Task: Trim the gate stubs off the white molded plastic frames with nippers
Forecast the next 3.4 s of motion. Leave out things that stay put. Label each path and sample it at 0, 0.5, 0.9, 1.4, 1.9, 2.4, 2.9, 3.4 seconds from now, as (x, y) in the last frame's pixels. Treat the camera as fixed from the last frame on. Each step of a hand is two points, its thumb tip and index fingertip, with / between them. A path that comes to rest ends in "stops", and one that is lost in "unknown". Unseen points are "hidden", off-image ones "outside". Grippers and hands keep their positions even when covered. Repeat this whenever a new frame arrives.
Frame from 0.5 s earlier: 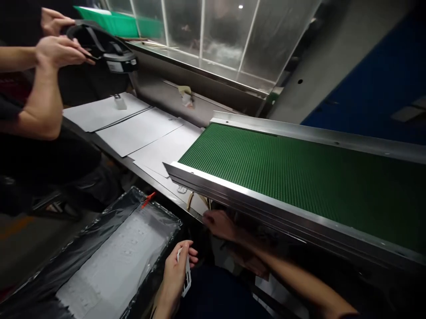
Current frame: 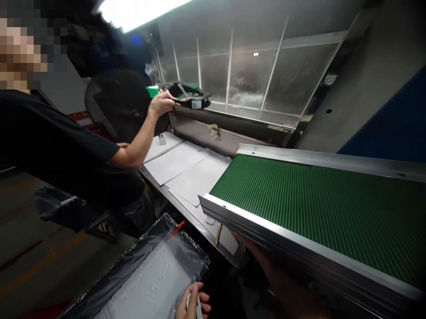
pair of white plastic frames: (194, 307) (220, 300) (240, 295) (252, 306) (250, 312) outside outside (232, 314)
small trimming knife with cream handle: hidden hidden (266, 297) (272, 317) outside outside (273, 308) (249, 294)
left hand: (196, 285)/(201, 289) (220, 271)/(224, 272) (254, 299)/(248, 278) (269, 317)/(259, 288) (262, 318)/(258, 295) (258, 317)/(257, 303) (240, 296)/(259, 314) (227, 300)/(239, 316)

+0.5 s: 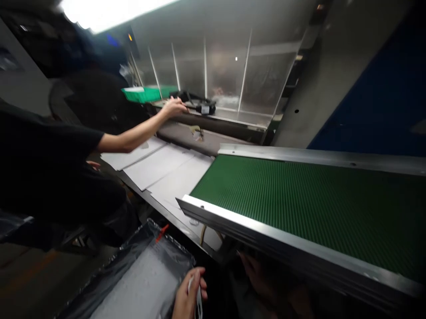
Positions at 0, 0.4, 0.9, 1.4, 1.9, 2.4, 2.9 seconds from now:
pair of white plastic frames: (198, 298) (215, 289) (224, 298) (222, 304) (220, 312) outside (210, 310)
small trimming knife with cream handle: hidden (238, 288) (242, 305) (240, 309) (238, 311) (244, 297) (226, 287)
left hand: (198, 269)/(204, 270) (227, 292)/(224, 272) (239, 306)/(233, 280) (233, 308)/(231, 287) (229, 308)/(230, 294) (215, 290)/(234, 305) (205, 297)/(218, 311)

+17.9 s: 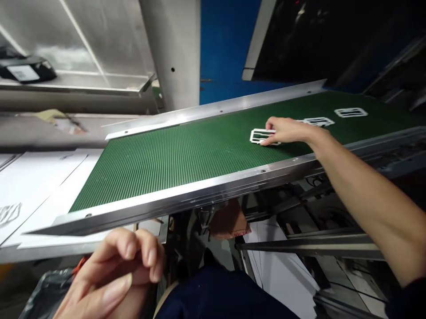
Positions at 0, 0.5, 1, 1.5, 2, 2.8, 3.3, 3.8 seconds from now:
white plastic frame: (264, 136) (154, 317) outside outside outside (131, 307) (135, 314) outside
nippers with tan handles: hidden hidden (138, 229) (146, 241) (157, 260) (156, 274) (160, 278) (169, 299)
left hand: (121, 265)/(120, 261) (147, 281)/(174, 287) outside/(114, 307) outside/(105, 306) outside/(111, 296) (106, 302)/(119, 292) (121, 301)/(121, 303) (136, 309)/(138, 318)
right hand: (262, 142)/(268, 134) (159, 309)/(159, 301) (127, 249)/(137, 223) unknown

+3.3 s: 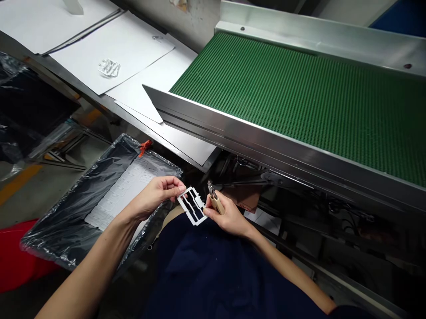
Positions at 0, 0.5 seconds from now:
white plastic frame: (192, 206) (200, 233)
nippers with tan handles: (214, 198) (216, 216)
left hand: (187, 190)/(186, 192) (199, 205)/(197, 211)
right hand: (207, 211)/(210, 208) (212, 223)/(210, 217)

